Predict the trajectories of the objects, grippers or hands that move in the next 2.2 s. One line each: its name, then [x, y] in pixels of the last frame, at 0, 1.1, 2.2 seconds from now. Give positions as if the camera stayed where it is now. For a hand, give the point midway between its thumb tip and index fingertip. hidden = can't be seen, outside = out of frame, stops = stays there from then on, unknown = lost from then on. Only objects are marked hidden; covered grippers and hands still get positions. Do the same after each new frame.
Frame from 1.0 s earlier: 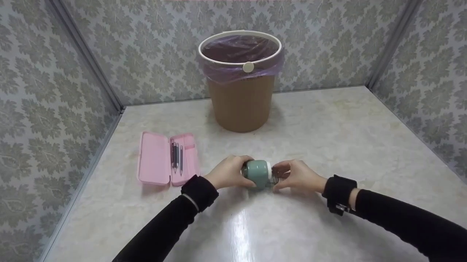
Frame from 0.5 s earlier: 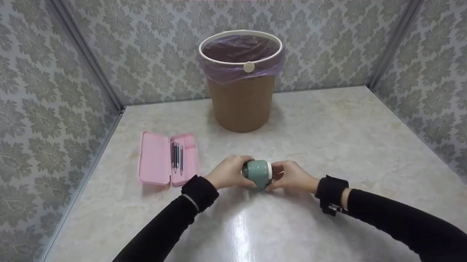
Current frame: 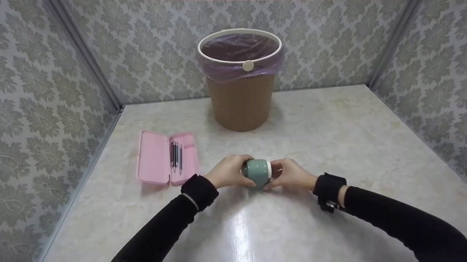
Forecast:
green pencil sharpener: [258, 172] [257, 173] [312, 132]
left hand: [251, 172] [251, 172] [214, 140]
right hand: [259, 179] [257, 179] [311, 139]

